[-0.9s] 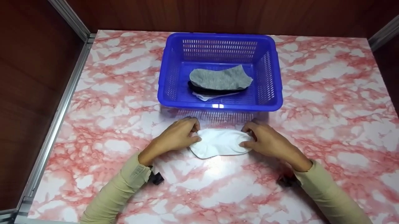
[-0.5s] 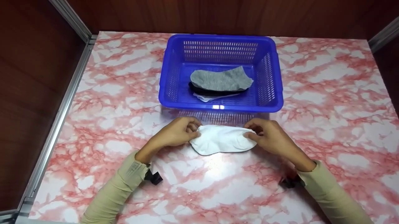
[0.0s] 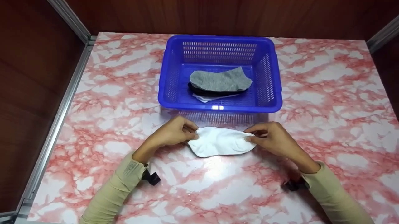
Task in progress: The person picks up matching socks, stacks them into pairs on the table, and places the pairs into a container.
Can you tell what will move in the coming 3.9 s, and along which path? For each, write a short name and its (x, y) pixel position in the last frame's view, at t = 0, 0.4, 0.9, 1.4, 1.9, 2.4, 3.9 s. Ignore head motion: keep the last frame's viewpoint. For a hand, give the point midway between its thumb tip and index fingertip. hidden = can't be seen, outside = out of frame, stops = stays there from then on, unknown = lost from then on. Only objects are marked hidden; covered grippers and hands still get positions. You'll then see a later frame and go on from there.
pair of white ankle socks: (221, 141) (223, 137) (222, 121) (221, 92) (220, 78) (217, 75) (219, 83)
left hand: (202, 133) (202, 128) (202, 112) (200, 82) (199, 69) (196, 69) (200, 79)
right hand: (248, 134) (255, 130) (254, 113) (252, 84) (250, 71) (244, 72) (245, 78)

